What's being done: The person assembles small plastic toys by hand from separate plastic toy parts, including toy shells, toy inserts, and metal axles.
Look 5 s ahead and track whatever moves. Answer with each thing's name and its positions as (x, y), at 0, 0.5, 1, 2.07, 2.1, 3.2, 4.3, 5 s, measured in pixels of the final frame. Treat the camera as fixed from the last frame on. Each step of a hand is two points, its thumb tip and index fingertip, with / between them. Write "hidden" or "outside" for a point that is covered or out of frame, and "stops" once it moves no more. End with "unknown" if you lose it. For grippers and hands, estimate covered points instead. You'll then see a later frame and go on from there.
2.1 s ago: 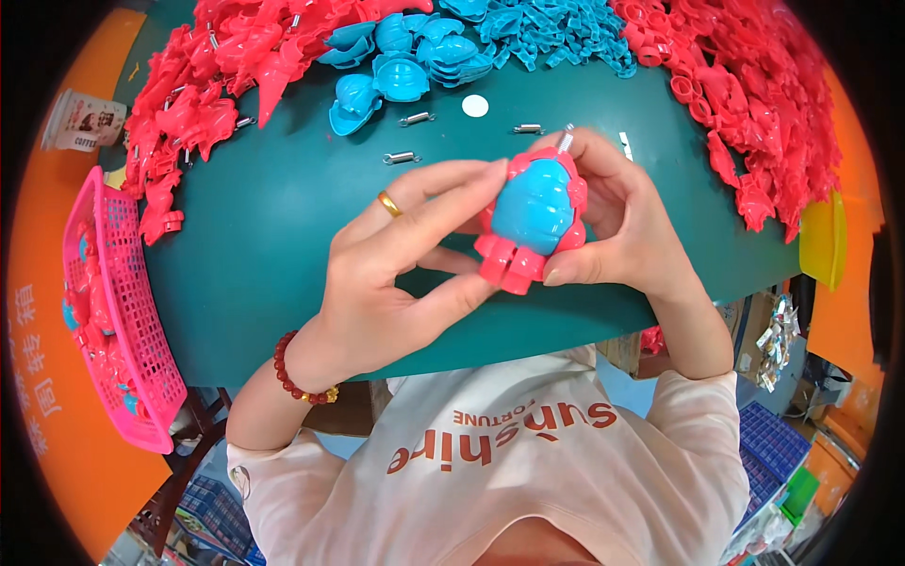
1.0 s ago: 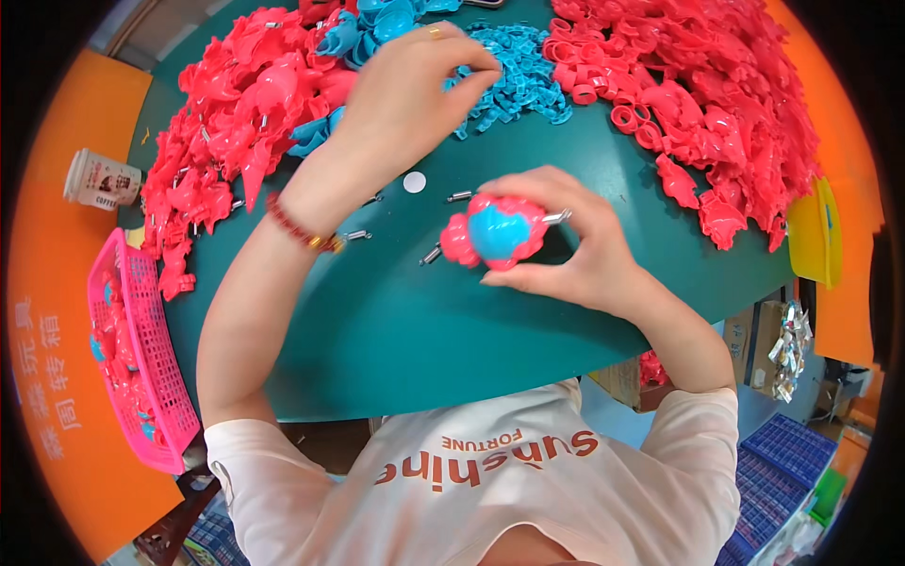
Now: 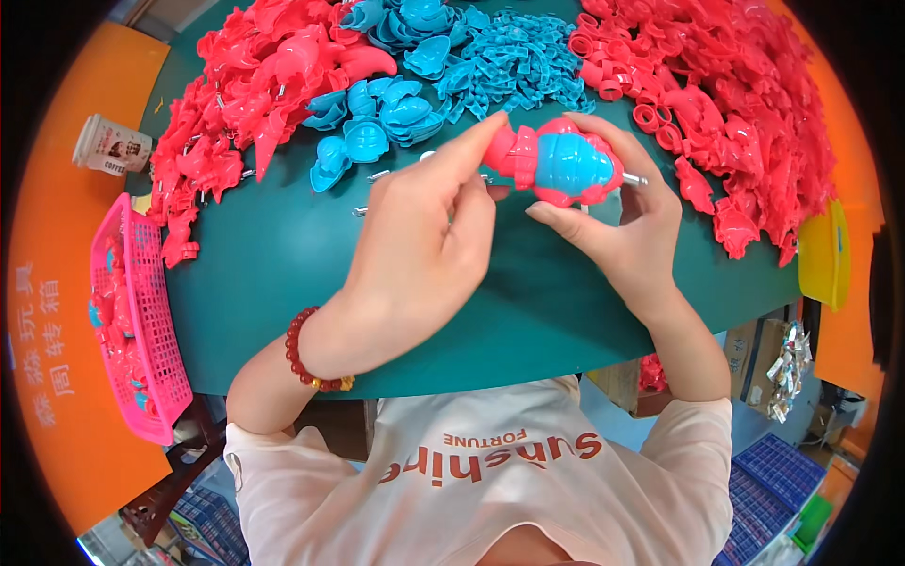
red and blue toy dinosaur body: (566, 163) (603, 150) (582, 164) (522, 248) (515, 256) (102, 322) stops
red plastic ring cap: (498, 147) (512, 132) (533, 163) hidden hidden hidden hidden hidden
red toy shell half with metal spring: hidden hidden hidden hidden hidden (237, 132) (414, 202) (389, 209)
left hand: (482, 173)/(504, 128) (499, 128)/(523, 113) (511, 149)/(531, 147) (511, 291)/(518, 198) (506, 297)/(512, 203) (217, 147)/(209, 129) (428, 230)/(416, 171) (423, 236)/(370, 188)
right hand: (539, 211)/(577, 121) (561, 210)/(603, 105) (553, 221)/(579, 119) (524, 292)/(523, 208) (519, 297)/(515, 217) (526, 204)/(512, 191) (524, 108)/(524, 96) (472, 186)/(452, 166)

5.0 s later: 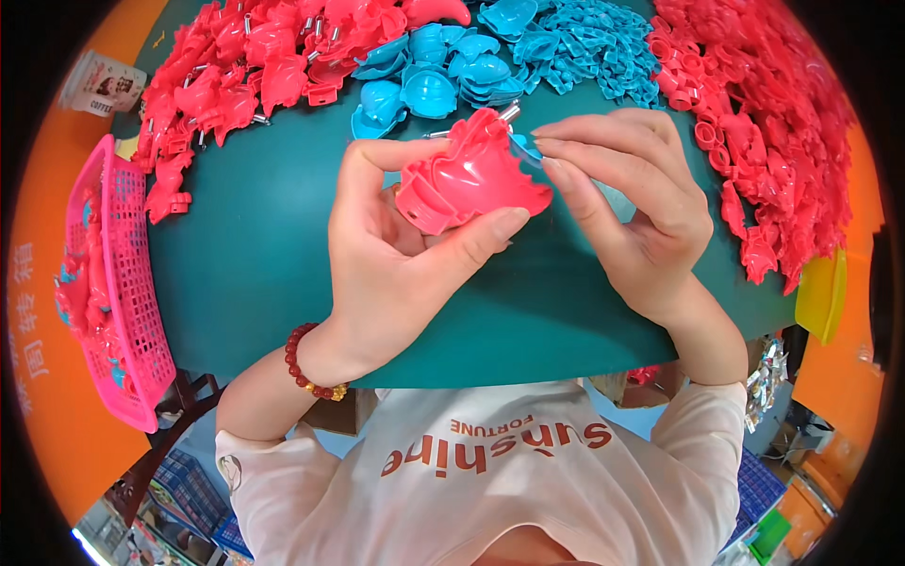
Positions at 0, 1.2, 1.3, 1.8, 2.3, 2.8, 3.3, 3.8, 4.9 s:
red toy shell half with metal spring: (471, 178) (468, 166) (476, 155) (492, 152) (481, 147) (467, 158) (498, 161) (502, 174) (502, 189)
small blue toy spine insert: (526, 147) (529, 150) (534, 147) (539, 165) (529, 158) (535, 170) (541, 183) (540, 200) (541, 208)
blue toy belly insert: hidden hidden hidden hidden (526, 27) (503, 148) (493, 111) (487, 135) (485, 135)
left hand: (511, 219)/(445, 148) (504, 214)/(456, 126) (499, 207)/(456, 119) (483, 172)/(477, 114) (482, 162)/(479, 116) (494, 180)/(495, 147) (489, 175)/(498, 149) (497, 186)/(506, 155) (489, 185)/(507, 174)
right hand: (565, 172)/(558, 147) (536, 187)/(530, 168) (542, 181)/(531, 155) (530, 2)/outside (544, 18)/(541, 3) (534, 126)/(513, 94) (543, 110)/(532, 92) (534, 123)/(528, 120) (525, 144)/(511, 120)

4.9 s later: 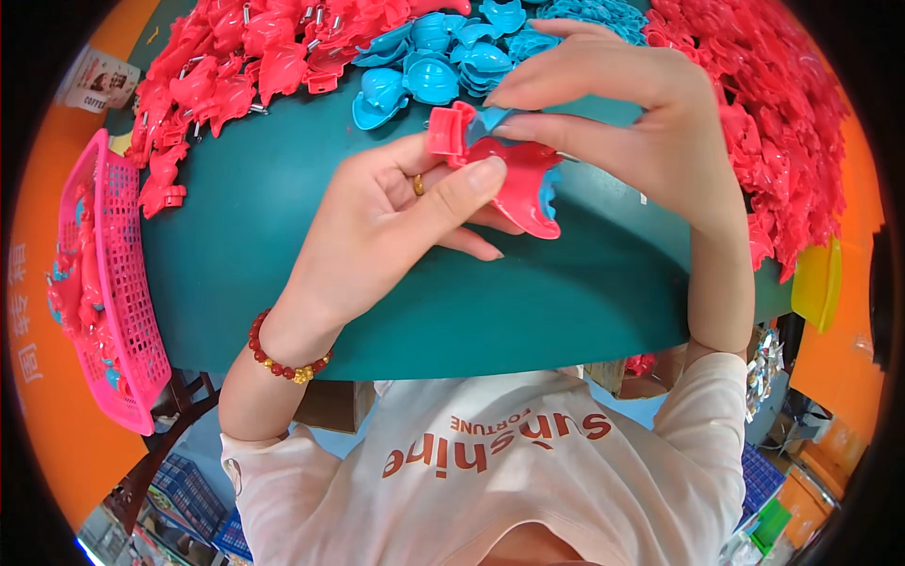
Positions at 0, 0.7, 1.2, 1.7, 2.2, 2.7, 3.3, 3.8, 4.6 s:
red toy shell half with metal spring: (509, 173) (547, 261) (522, 220) (497, 185) (502, 179) (538, 225) (534, 250) (504, 162) (498, 176)
small blue toy spine insert: (549, 192) (551, 195) (553, 196) (524, 152) (531, 142) (571, 192) (569, 228) (531, 131) (535, 136)
blue toy belly insert: (492, 119) (500, 250) (477, 193) (459, 162) (463, 160) (485, 206) (478, 228) (502, 184) (502, 207)
plain red toy shell half: hidden hidden hidden hidden (767, 99) (736, 136) (619, 251) (573, 158) (555, 193)
left hand: (498, 168)/(513, 160) (484, 194)/(533, 181) (479, 206)/(505, 157) (449, 159)/(491, 139) (465, 162)/(495, 126) (478, 221)/(537, 158) (454, 220)/(547, 195) (518, 217)/(495, 113) (530, 247)/(489, 145)
right hand: (532, 129)/(519, 104) (535, 257)/(529, 230) (758, 125)/(761, 110) (726, 121)/(729, 96) (781, 104)/(788, 95) (600, 175)/(571, 112) (581, 317)/(556, 149) (567, 215)/(569, 91) (541, 262)/(547, 102)

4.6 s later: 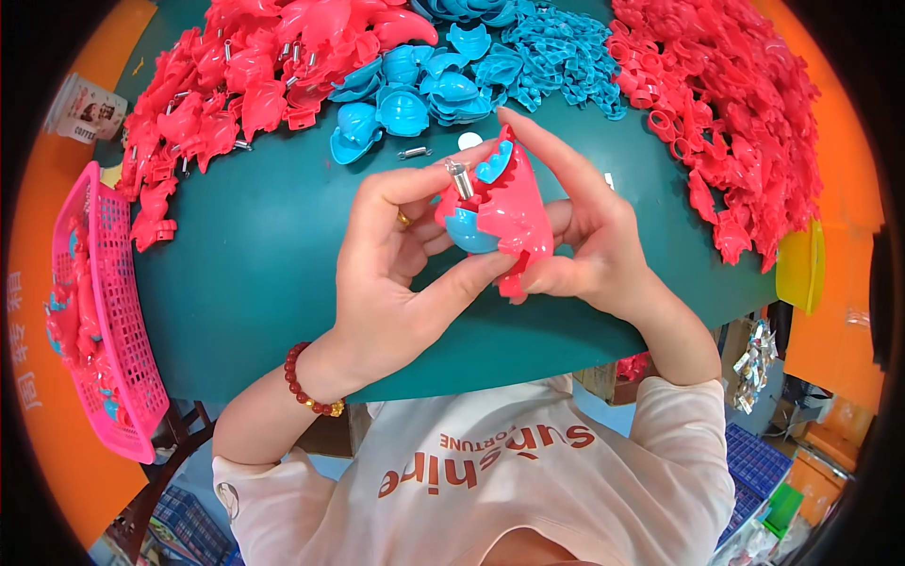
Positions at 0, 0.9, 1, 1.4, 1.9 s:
plain red toy shell half: (519, 212) (534, 202) (528, 207) (532, 201) (534, 199)
right hand: (511, 278)/(507, 126) (516, 269)/(530, 120) (513, 273)/(526, 122) (516, 267)/(535, 115) (516, 264)/(533, 115)

